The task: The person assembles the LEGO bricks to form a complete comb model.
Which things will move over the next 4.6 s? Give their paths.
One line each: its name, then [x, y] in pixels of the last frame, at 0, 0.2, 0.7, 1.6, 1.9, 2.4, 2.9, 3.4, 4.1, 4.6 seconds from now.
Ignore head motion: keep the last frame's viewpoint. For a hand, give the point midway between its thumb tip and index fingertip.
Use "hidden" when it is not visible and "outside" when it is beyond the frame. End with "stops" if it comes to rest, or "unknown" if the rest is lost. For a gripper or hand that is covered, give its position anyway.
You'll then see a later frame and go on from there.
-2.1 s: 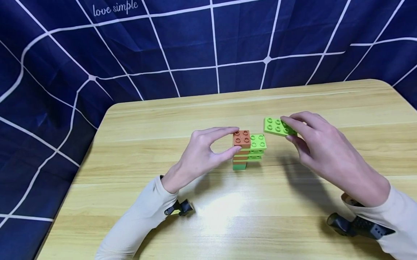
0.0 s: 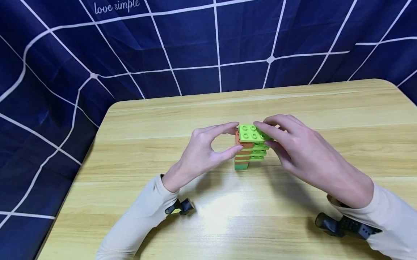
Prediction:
right hand: [270, 135] [268, 135] [266, 134] [262, 134] stops

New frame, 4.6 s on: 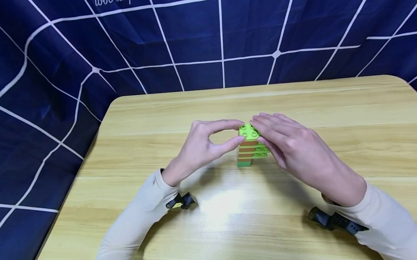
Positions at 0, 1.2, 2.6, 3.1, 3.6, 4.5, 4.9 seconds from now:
lime green flat LEGO plate: [254, 131] [255, 132] [255, 121] [254, 116] [255, 114] [253, 124] [250, 133]
orange and green LEGO comb stack: [249, 149] [250, 149] [250, 143] [251, 141] [251, 143] [250, 154] [249, 160]
left hand: [250, 133] [252, 134] [251, 121] [251, 120] [254, 136] [256, 141] [254, 147]
right hand: [262, 130] [264, 131] [272, 137] [273, 132] [273, 131] [268, 144] [266, 150]

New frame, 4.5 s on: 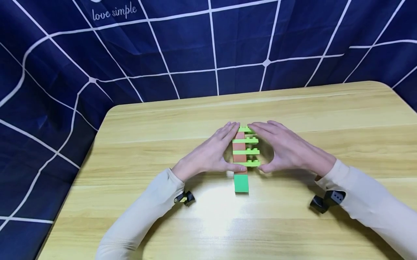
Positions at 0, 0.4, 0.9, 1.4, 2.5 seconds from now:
lime green flat LEGO plate: [246, 129] [244, 138] stops

